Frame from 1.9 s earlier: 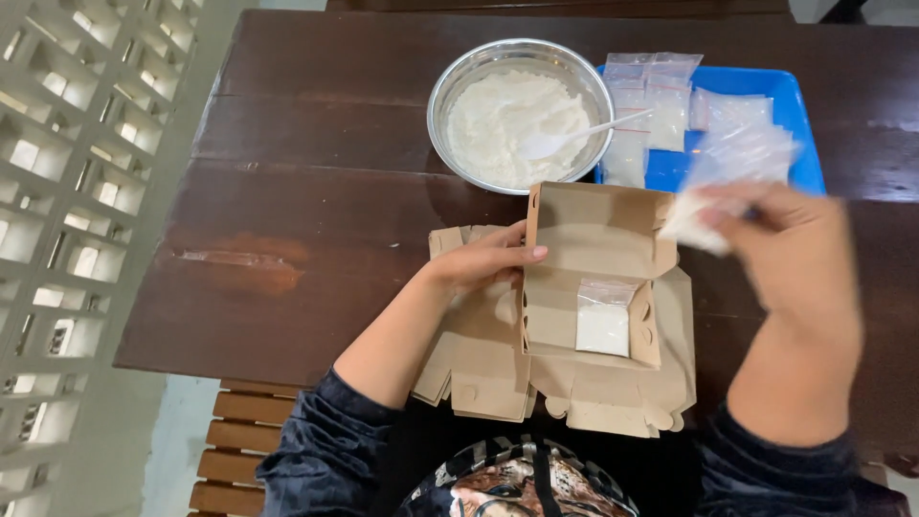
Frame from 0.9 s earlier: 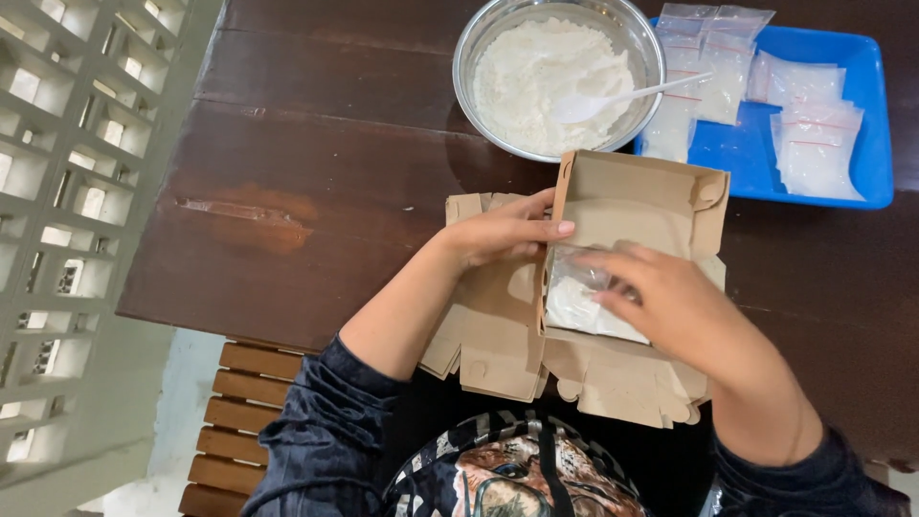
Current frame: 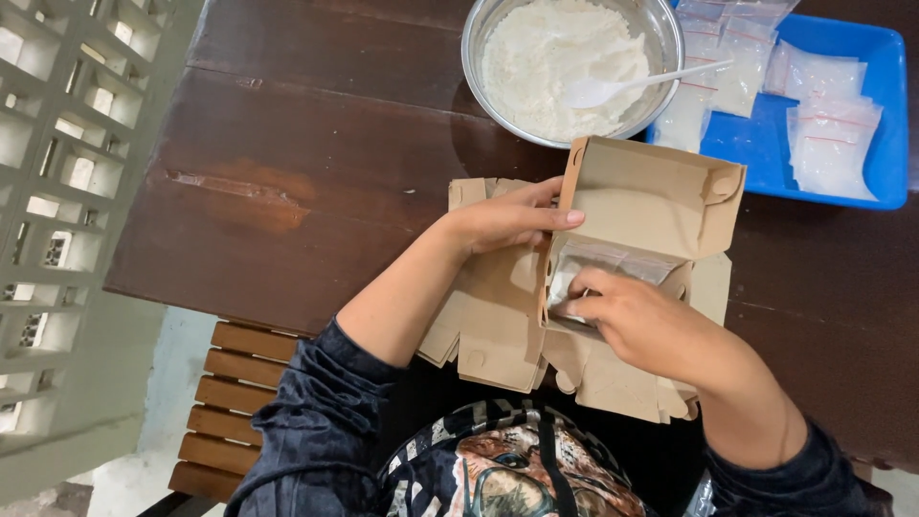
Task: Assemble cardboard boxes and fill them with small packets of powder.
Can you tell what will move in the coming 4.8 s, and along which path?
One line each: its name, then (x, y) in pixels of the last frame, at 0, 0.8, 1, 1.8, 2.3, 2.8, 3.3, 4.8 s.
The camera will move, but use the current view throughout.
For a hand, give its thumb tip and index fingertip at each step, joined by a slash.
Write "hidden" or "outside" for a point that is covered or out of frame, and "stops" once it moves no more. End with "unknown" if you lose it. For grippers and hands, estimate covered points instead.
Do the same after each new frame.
brown cardboard box: (639, 234) (639, 235) (637, 236) (638, 236) (639, 235) (637, 234) (631, 245) (649, 258)
right hand: (594, 315)/(571, 324) (598, 298)/(571, 304) (611, 299)/(582, 313) (602, 297)/(570, 299) (612, 308)/(580, 318) (601, 299)/(572, 301) (816, 179)/(805, 198) (724, 250)/(723, 166)

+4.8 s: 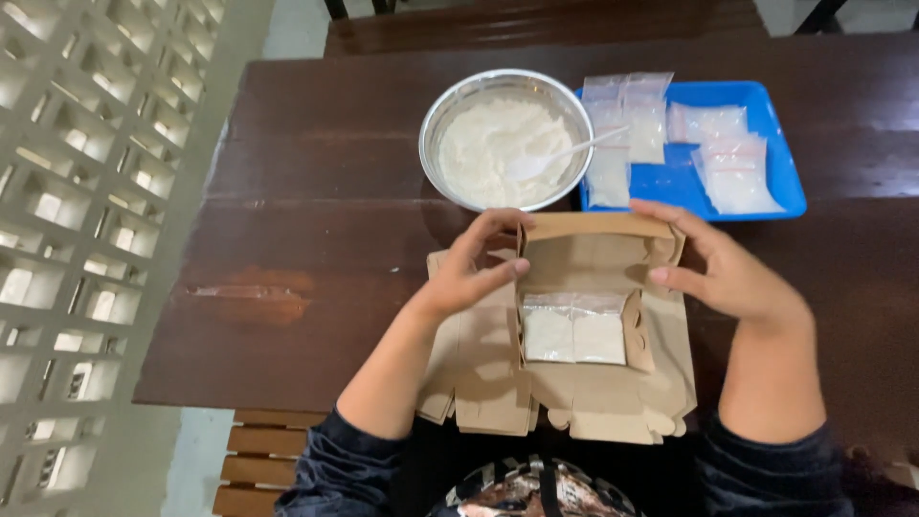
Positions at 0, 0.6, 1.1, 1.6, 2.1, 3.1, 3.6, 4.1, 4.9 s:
brown cardboard box: (592, 287) (589, 302) (588, 293) (586, 285) (587, 285) (586, 290) (586, 289) (588, 289) (591, 327)
small packet of white powder: (609, 174) (609, 174) (609, 174) (609, 174) (611, 172) (644, 169) (640, 172) (618, 178) (618, 178)
left hand: (526, 262)/(528, 227) (544, 295)/(547, 226) (555, 296)/(536, 220) (544, 289)/(533, 208) (541, 278)/(540, 215) (537, 281)/(536, 218) (537, 284)/(535, 220) (534, 291)/(535, 224) (511, 335)/(535, 281)
right hand: (651, 270)/(634, 206) (642, 294)/(655, 225) (690, 146)/(691, 148) (611, 184)/(633, 179) (629, 182)/(635, 178) (665, 176)/(679, 147) (650, 175)/(664, 132) (663, 173)/(665, 113) (628, 344)/(644, 261)

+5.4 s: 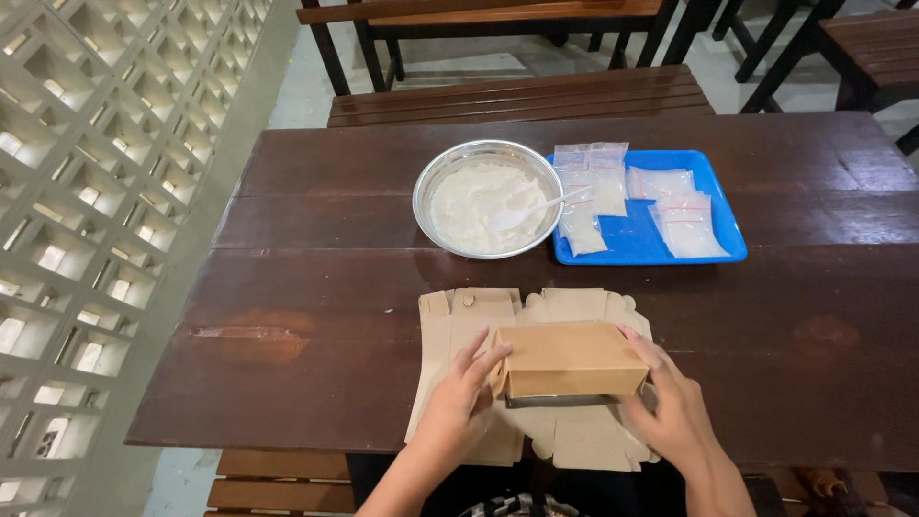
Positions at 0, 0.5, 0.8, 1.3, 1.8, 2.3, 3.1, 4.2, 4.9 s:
brown cardboard box: (569, 362) (567, 373) (559, 375) (551, 366) (551, 364) (547, 364) (550, 361) (549, 368) (553, 369)
left hand: (481, 394)/(509, 350) (491, 410)/(508, 381) (510, 426)/(506, 388) (495, 403)/(494, 375) (488, 407)/(496, 380) (493, 405)/(494, 382) (494, 397)/(494, 369) (483, 417)/(492, 372) (488, 412)/(501, 388)
right hand: (619, 387)/(628, 330) (631, 410)/(620, 368) (618, 424)/(606, 383) (610, 417)/(598, 386) (608, 407)/(600, 384) (598, 407)/(600, 383) (593, 422)/(598, 376) (604, 410)/(600, 380) (610, 409)/(601, 386)

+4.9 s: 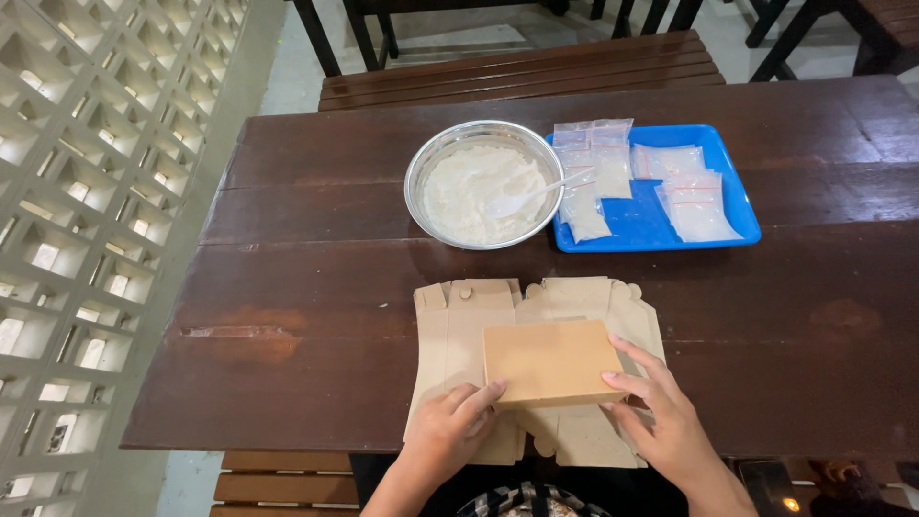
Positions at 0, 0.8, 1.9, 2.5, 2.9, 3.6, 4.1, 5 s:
brown cardboard box: (553, 363) (551, 362) (546, 360) (541, 363) (538, 364) (546, 364) (556, 379) (309, 269)
left hand: (486, 407)/(499, 384) (491, 394)/(501, 381) (512, 400)/(502, 370) (515, 422)/(484, 318) (507, 412)/(486, 326) (507, 422)/(480, 326) (501, 398)/(486, 338) (251, 278)/(259, 249)
right hand: (613, 404)/(603, 382) (615, 405)/(617, 376) (605, 390)/(608, 379) (560, 400)/(579, 336) (497, 416)/(481, 351) (578, 352)/(596, 301) (606, 393)/(610, 331) (602, 375)/(590, 340)

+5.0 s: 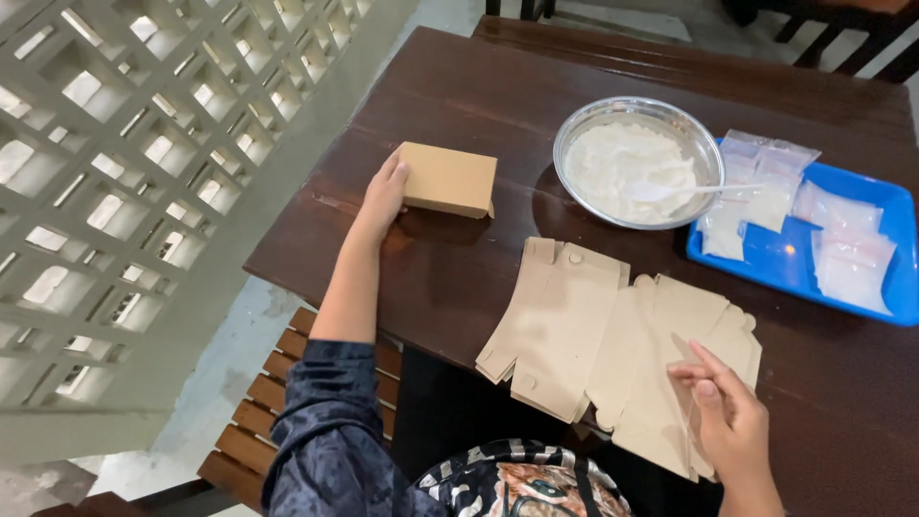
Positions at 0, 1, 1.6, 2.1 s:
brown cardboard box: (447, 180) (468, 176) (507, 130) (512, 117)
left hand: (400, 167)/(411, 145) (448, 194)/(470, 183) (488, 149)/(506, 143) (500, 138)/(511, 125)
right hand: (698, 378)/(693, 344) (693, 375)/(683, 350) (686, 374)/(677, 350) (677, 366)/(670, 350)

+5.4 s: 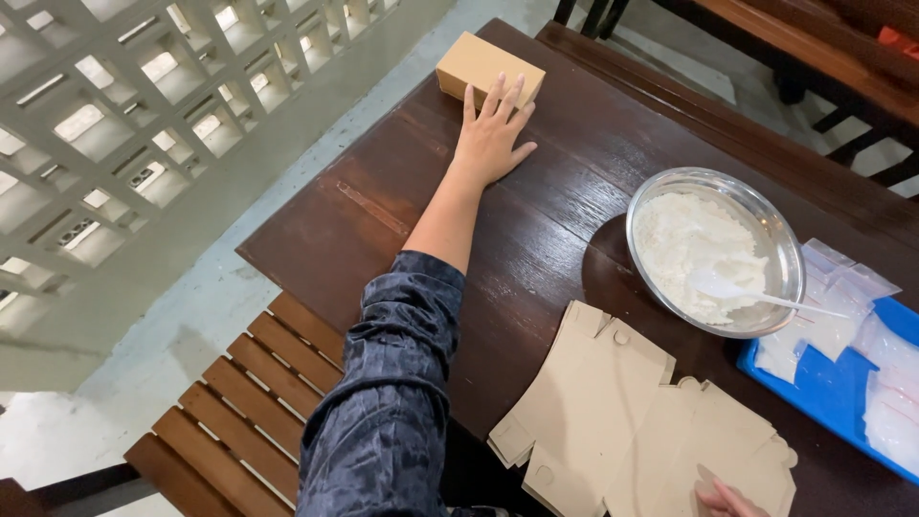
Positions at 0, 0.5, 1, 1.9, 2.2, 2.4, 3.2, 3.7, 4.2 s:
flat cardboard box blank: (639, 435) (639, 435) (639, 435) (616, 453) (624, 437) (625, 436) (617, 451) stops
left hand: (537, 145)/(534, 104) (535, 142)/(530, 106) (554, 162)/(592, 151) (622, 429)/(650, 346) (632, 421)/(654, 357) (639, 427)/(642, 370) (666, 422)/(710, 409) (689, 442)/(692, 405) (679, 444)/(697, 405)

